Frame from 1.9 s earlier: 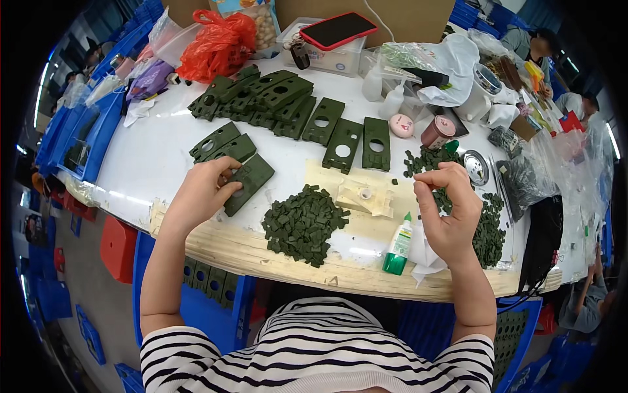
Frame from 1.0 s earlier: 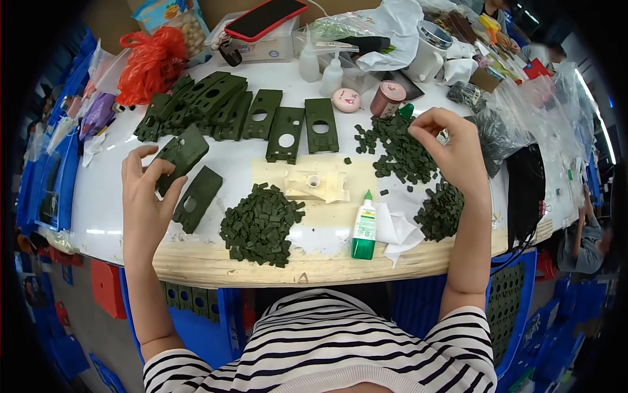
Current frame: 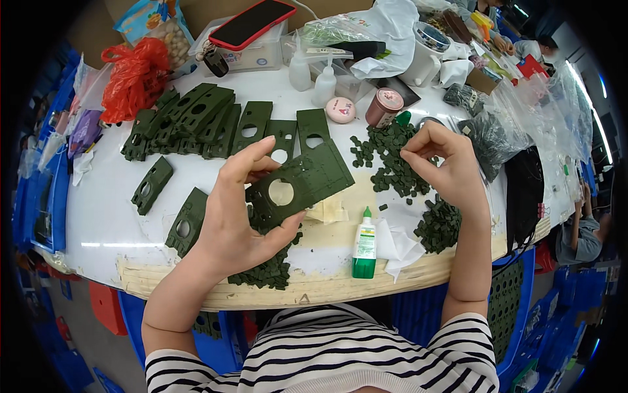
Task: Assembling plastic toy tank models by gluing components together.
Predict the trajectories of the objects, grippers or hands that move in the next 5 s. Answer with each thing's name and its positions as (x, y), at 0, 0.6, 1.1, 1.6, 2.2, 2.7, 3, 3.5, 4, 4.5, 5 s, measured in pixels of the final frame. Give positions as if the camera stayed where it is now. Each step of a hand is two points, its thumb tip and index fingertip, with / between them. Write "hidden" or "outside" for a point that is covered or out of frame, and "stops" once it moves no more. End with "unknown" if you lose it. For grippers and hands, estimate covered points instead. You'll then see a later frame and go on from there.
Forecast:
green plastic tank hull: (299, 185) (299, 176) (315, 195) (332, 204) (339, 210) (336, 212) (336, 213) (338, 217) (328, 217) (334, 221) (319, 199)
small green plastic hatch: hidden (386, 154) (378, 166) (367, 181) (359, 192) (354, 197) (353, 195) (353, 203) (345, 202) (347, 206) hidden
left hand: (293, 211)/(268, 140) (290, 200)/(282, 142) (297, 219)/(308, 172) (312, 226)/(328, 185) (320, 230)/(334, 188) (318, 232)/(334, 190) (315, 233)/(334, 192) (314, 236)/(333, 198) (309, 240)/(324, 194) (310, 242)/(330, 203) (313, 225)/(286, 138)
right hand: (407, 157)/(413, 152) (397, 155)/(390, 142) (383, 170)/(379, 158) (371, 190)/(371, 181) (362, 201)/(363, 196) (358, 205)/(362, 200) (357, 204)/(361, 201) (358, 209)/(367, 205) (360, 204)/(364, 195) (358, 208)/(365, 188) (373, 188)/(370, 166)

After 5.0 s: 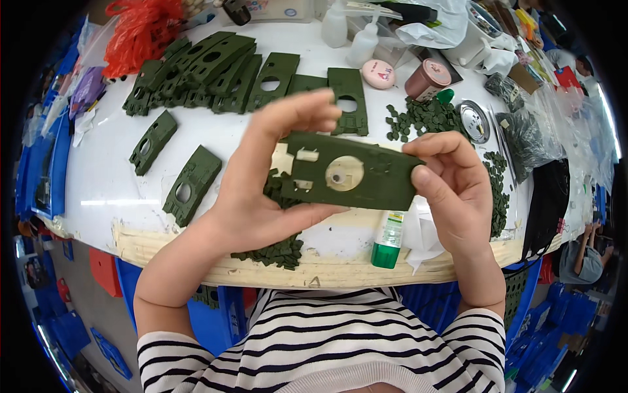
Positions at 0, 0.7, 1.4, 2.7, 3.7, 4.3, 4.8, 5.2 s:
green plastic tank hull: (351, 174) (273, 97) (320, 139) (358, 206) (355, 203) (355, 206) (347, 223) (333, 231)
small green plastic tab: hidden hidden (381, 206) (356, 188) (354, 188) (353, 190) hidden hidden
left hand: (340, 204)/(323, 94) (240, 86)/(284, 67) (287, 125)/(327, 82) (355, 233)/(362, 146) (353, 233)/(363, 144) (352, 234)/(363, 148) (333, 211)/(375, 167) (320, 183)/(377, 194)
right hand: (419, 172)/(418, 144) (306, 244)/(308, 236) (389, 218)/(381, 197) (366, 201)/(370, 190) (366, 197)/(372, 191) (366, 200)/(376, 197) (404, 193)/(408, 166) (375, 244)/(361, 169)

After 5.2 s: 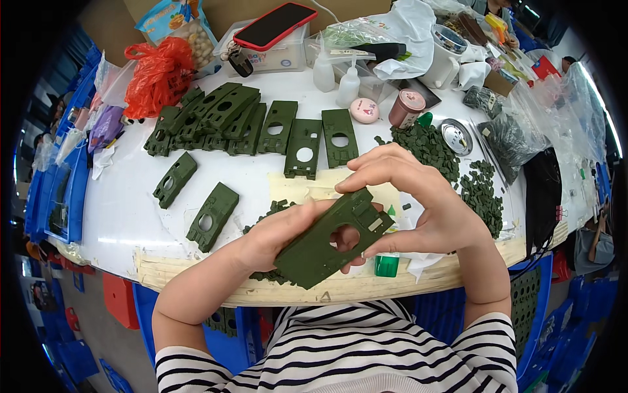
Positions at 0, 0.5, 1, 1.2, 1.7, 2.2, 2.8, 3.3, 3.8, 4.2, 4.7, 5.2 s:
green plastic tank hull: (334, 239) (306, 195) (312, 199) (310, 198) (305, 186) (292, 178) (278, 176) (311, 179) (317, 180) (318, 179) (324, 186) (322, 185)
small green plastic tab: hidden hidden hidden hidden (452, 174) (374, 198) (388, 170) (397, 149) (371, 198) (369, 196) (364, 211) (361, 208)
left hand: (318, 199)/(369, 209) (329, 233)/(317, 148) (324, 225)/(331, 158) (322, 223)/(330, 156) (309, 206)/(317, 149) (291, 195)/(298, 148) (269, 188)/(278, 140) (321, 202)/(313, 144) (332, 202)/(325, 146) (332, 201)/(329, 148) (338, 209)/(335, 155) (337, 210)/(334, 154)
right hand: (370, 248)/(348, 184) (352, 240)/(361, 155) (467, 193)/(471, 189) (456, 187)/(461, 184) (457, 174)/(466, 171) (383, 192)/(391, 184) (403, 142)/(399, 135) (405, 156)/(400, 145) (381, 199)/(381, 192) (380, 204)/(385, 196) (374, 218)/(378, 210) (374, 216)/(378, 209)

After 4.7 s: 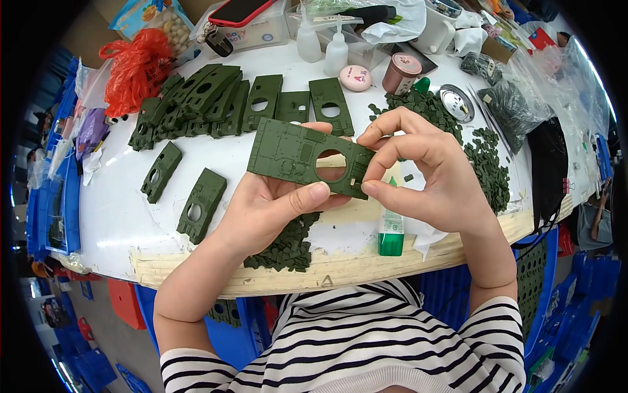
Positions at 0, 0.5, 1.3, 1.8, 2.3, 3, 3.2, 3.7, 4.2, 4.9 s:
green plastic tank hull: (314, 160) (312, 159) (313, 158) (296, 146) (297, 148) (178, 128) (135, 179) (165, 201) (179, 200) (179, 200)
left hand: (331, 184)/(325, 125) (331, 186)/(323, 125) (330, 185)/(326, 125) (314, 169)/(304, 108) (317, 174)/(305, 107) (168, 129)/(195, 103) (130, 183)/(140, 166) (158, 205)/(164, 173) (170, 197)/(170, 183) (154, 192)/(149, 164)
right hand: (374, 192)/(378, 183) (373, 190)/(377, 182) (371, 187)/(376, 178) (371, 184)/(359, 165) (364, 186)/(353, 169) (391, 154)/(397, 151) (388, 167)/(392, 167) (369, 179)/(376, 182) (378, 171)/(386, 176) (437, 134)/(440, 127)

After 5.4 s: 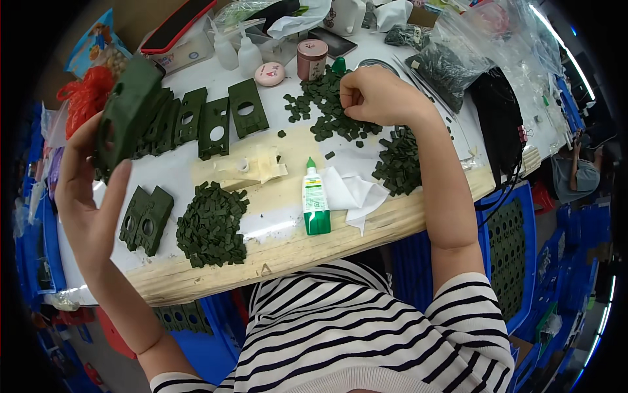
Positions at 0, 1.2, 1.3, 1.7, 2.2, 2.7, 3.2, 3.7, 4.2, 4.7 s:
green plastic tank hull: (126, 113) (201, 136) (201, 136) (201, 137) (207, 146) (225, 154) (228, 157) (229, 160) stops
small green plastic hatch: hidden (287, 108) (286, 109) (288, 109) (278, 117) (269, 131) (270, 134) (271, 135) stops
left hand: (119, 162)/(103, 119) (226, 186)/(204, 133) (226, 186)/(204, 133) (226, 187)/(203, 133) (229, 187)/(212, 136) (235, 191)/(220, 142) (236, 195)/(224, 144) (238, 194)/(223, 149) stops
right hand: (354, 110)/(356, 103) (295, 107)/(286, 98) (294, 109)/(285, 99) (298, 106)/(292, 99) (286, 123)/(280, 108) (277, 135)/(278, 124) (277, 139)/(279, 133) (277, 141)/(284, 134) (279, 141)/(289, 136) (279, 139)/(291, 129)

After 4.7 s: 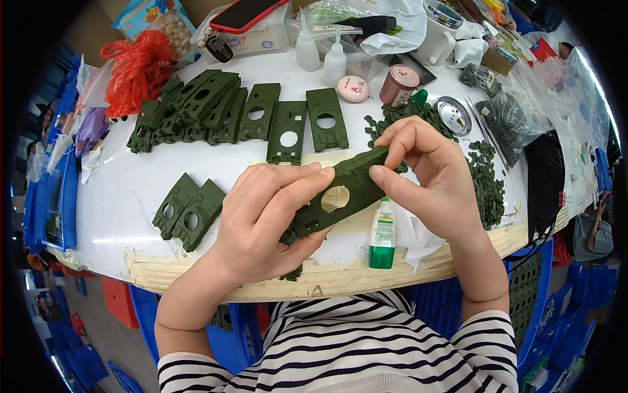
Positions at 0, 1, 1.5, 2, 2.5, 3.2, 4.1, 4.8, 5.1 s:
green plastic tank hull: (339, 194) (294, 138) (294, 137) (299, 136) (328, 162) (360, 215) (353, 212) stops
small green plastic tab: hidden hidden hidden (318, 260) (398, 181) (352, 209) (337, 222) stops
left hand: (314, 217)/(324, 174) (288, 161)/(265, 121) (292, 174)/(268, 119) (289, 175)/(265, 114) (306, 201)/(299, 133) (338, 245)/(345, 172) (340, 246)/(349, 177) stops
right hand: (378, 173)/(390, 167) (323, 273)/(315, 262) (342, 245)/(334, 235) (331, 257)/(332, 254) (402, 198)/(403, 182) (363, 217)/(366, 205) (349, 226)/(354, 217) (353, 225)/(358, 217) (351, 225)/(349, 216)

